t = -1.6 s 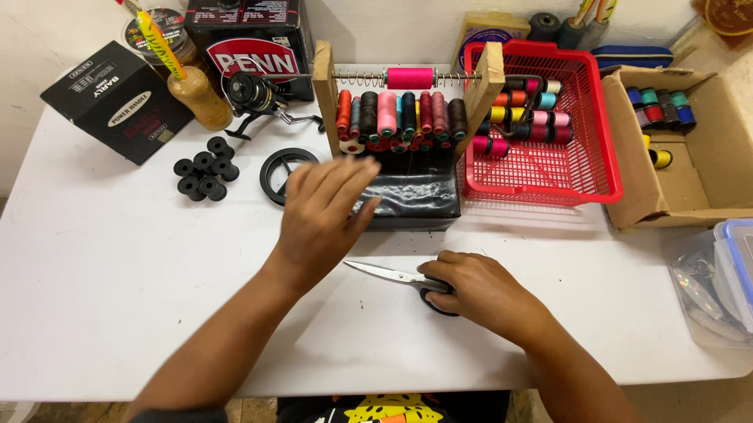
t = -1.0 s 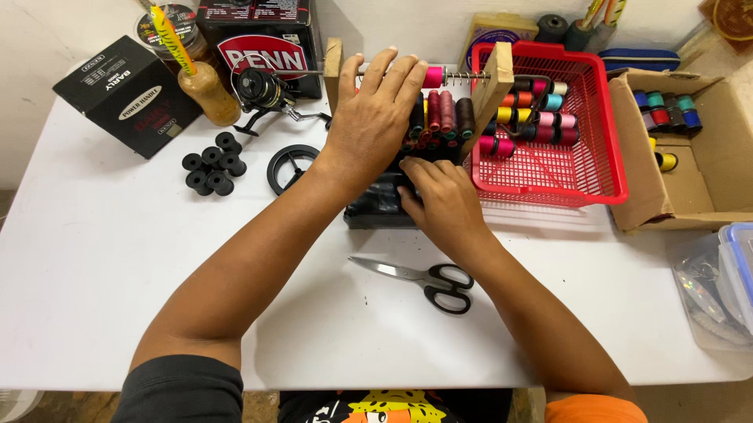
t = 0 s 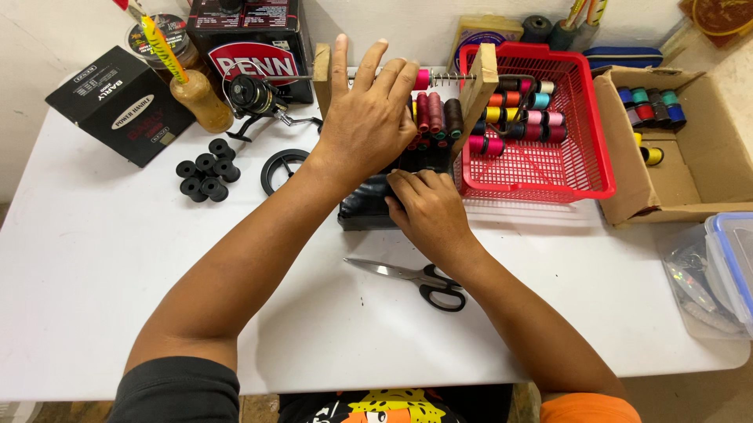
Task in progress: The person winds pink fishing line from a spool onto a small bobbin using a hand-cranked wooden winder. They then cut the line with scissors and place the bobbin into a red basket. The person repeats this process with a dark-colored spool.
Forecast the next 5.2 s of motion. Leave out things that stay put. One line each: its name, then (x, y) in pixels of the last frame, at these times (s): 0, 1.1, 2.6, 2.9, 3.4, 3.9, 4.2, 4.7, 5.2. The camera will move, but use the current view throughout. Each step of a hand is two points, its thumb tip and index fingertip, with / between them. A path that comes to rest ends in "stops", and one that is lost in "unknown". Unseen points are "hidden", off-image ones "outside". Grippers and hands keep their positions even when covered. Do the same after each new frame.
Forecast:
left hand: (402, 109)/(416, 61) (385, 91)/(397, 65) (382, 92)/(406, 56) (381, 89)/(406, 49) (381, 88)/(406, 48) (377, 92)/(404, 47) (386, 97)/(402, 50) (383, 87)/(403, 48) (393, 83)/(401, 69)
right hand: (391, 195)/(391, 178) (390, 196)/(390, 182) (378, 207)/(389, 184) (378, 207)/(389, 184) (379, 207)/(389, 184) (416, 151)/(428, 145) (407, 103)/(415, 109) (410, 115)/(410, 123) (409, 116)/(409, 127)

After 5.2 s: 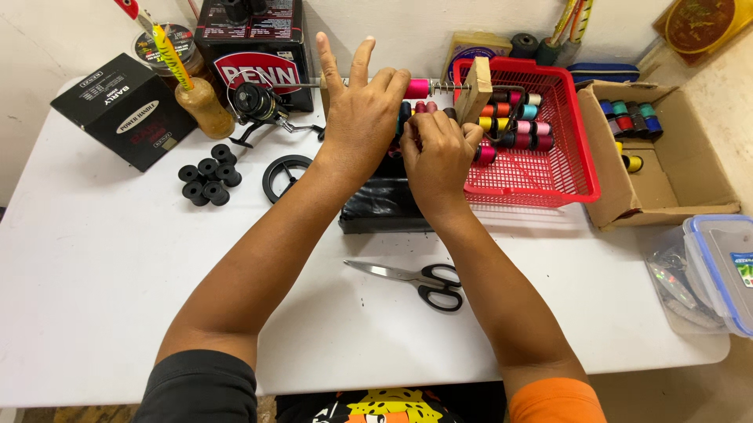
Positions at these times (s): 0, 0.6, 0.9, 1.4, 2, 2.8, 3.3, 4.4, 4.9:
metal crank rod: (451, 87) (451, 87) (451, 87) (451, 87) (451, 87) (451, 87) (453, 87) (510, 87) (508, 88)
left hand: (394, 91)/(402, 78) (375, 131)/(398, 96) (359, 193)/(378, 165) (303, 188)/(297, 175) (298, 214)/(299, 204) (297, 127)/(257, 96) (339, 98)/(316, 64) stops
right hand: (410, 123)/(410, 133) (405, 185)/(411, 194) (403, 230)/(410, 233) (432, 214)/(439, 220) (430, 216)/(437, 223) (479, 171)/(480, 173) (517, 89)/(504, 95) (561, 92)/(552, 89) (563, 92)/(555, 88)

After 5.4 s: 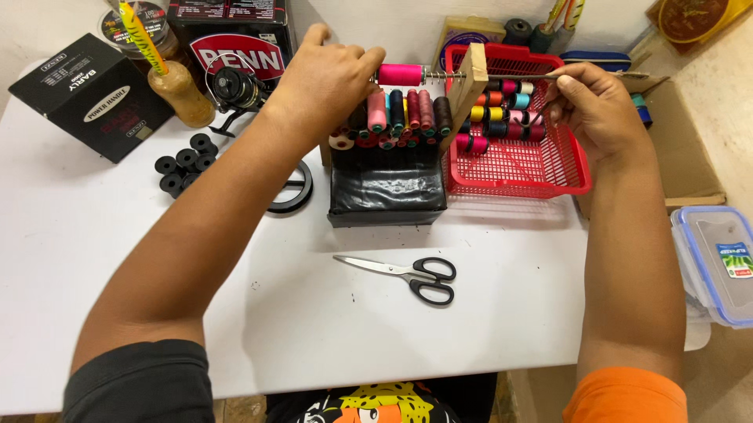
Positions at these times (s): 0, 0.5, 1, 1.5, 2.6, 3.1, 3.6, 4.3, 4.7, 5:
metal crank rod: (511, 76) (510, 77) (526, 75) (530, 75) (538, 79) stops
small metal washer: hidden hidden hidden (373, 76) (371, 60) (370, 62) (379, 46) (399, 131) (406, 162) (412, 186)
left hand: (369, 82)/(370, 60) (379, 89)/(359, 71) (375, 87)/(358, 71) (373, 87)/(357, 71) (383, 73)/(372, 55) (384, 74)/(372, 57) (394, 64)/(389, 36) (408, 189)/(399, 172) (404, 183)/(416, 166) (408, 190)/(415, 169)
right hand: (560, 81)/(551, 78) (559, 84)/(553, 77) (583, 81)/(579, 79) (592, 79)/(586, 78) (606, 82)/(597, 81) (604, 83)/(596, 84) (603, 82)/(595, 85) (603, 83)/(593, 84) (603, 85)/(599, 87) (604, 85)/(596, 82)

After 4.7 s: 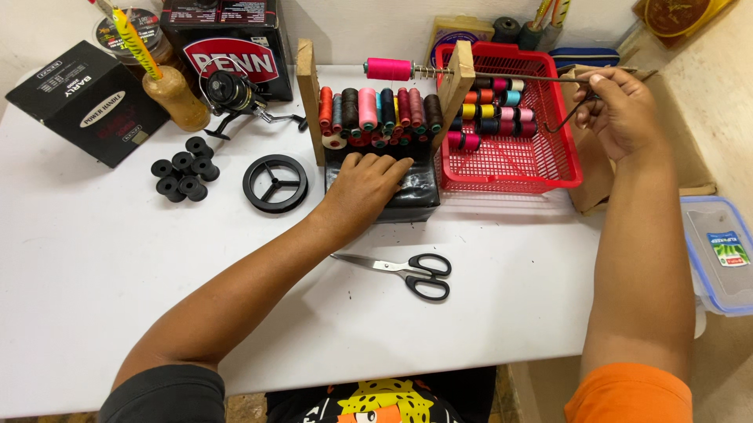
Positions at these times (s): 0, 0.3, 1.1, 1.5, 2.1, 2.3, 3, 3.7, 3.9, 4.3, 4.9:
bright pink thread spool: (388, 68) (388, 68) (395, 71) (392, 68) (344, 64) (353, 69) (366, 215) (370, 218) (374, 231) (373, 229) (326, 175)
small metal washer: (398, 159) (405, 182) stops
left hand: (397, 180)/(408, 163) (401, 187)/(407, 166) (373, 88)/(389, 46) (387, 75)/(384, 56) (342, 68)/(338, 54) (350, 67)/(343, 59) (365, 226)/(367, 207) (370, 228)/(373, 205) (373, 241)/(377, 221) (371, 237)/(373, 218) (331, 185)/(327, 163)
right hand: (590, 78)/(586, 81) (590, 79)/(582, 76) (593, 78)/(584, 80) (594, 79)/(584, 80) (603, 80)/(602, 74) (611, 79)/(610, 74) (672, 106)/(668, 96) (446, 215)/(442, 213) (433, 220)/(432, 223) (428, 227)/(429, 231) (430, 225)/(431, 228)

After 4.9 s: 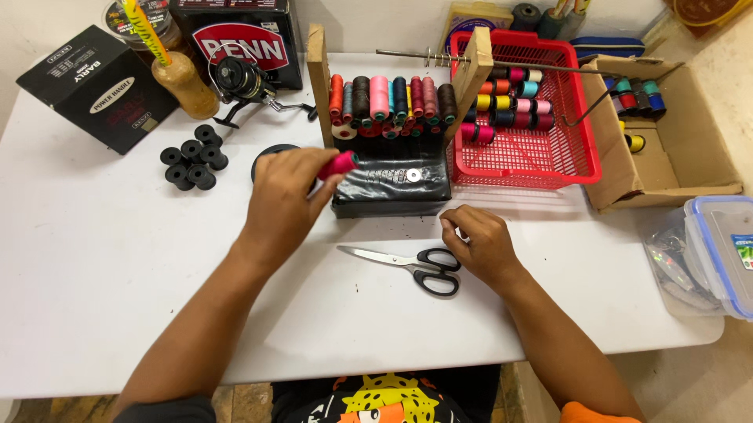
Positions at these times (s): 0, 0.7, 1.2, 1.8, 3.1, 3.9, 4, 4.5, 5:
bright pink thread spool: (337, 166) (392, 178) (401, 201) (404, 195) (385, 163) (371, 150) (370, 152) (355, 156) (369, 111)
left hand: (341, 176)/(338, 153) (394, 188)/(400, 172) (394, 187)/(401, 196) (394, 193)/(393, 190) (377, 173)/(384, 174) (340, 154)/(344, 147) (319, 145)/(318, 137) (218, 24)/(226, 19) (289, 41)/(322, 49)
right hand: (442, 220)/(443, 222) (413, 211)/(427, 177) (391, 221)/(400, 167) (395, 218)/(406, 166) (388, 188)/(391, 177) (372, 177)/(374, 165) (373, 180)/(374, 168) (361, 174)/(363, 174) (363, 134)/(373, 129)

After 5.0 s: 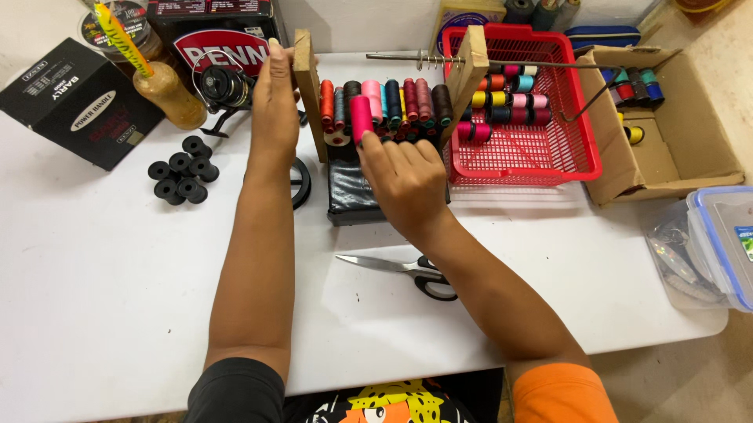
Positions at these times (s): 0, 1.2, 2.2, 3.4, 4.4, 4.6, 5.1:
bright pink thread spool: (361, 120) (340, 95) stops
dark brown thread spool: (442, 103) (442, 103) (442, 103) (453, 115) (475, 296) (489, 404) (393, 139)
left hand: (272, 50)/(308, 55) (279, 53)/(316, 55) (248, 44)/(281, 33) (202, 38)/(225, 10) (343, 153)/(347, 116) (360, 213)/(374, 162) (385, 165)/(387, 121)
right hand: (356, 143)/(366, 138) (360, 174)/(361, 172) (436, 162)/(440, 165) (454, 131)/(465, 118) outside (550, 414)/(501, 369) (447, 174)/(479, 106)

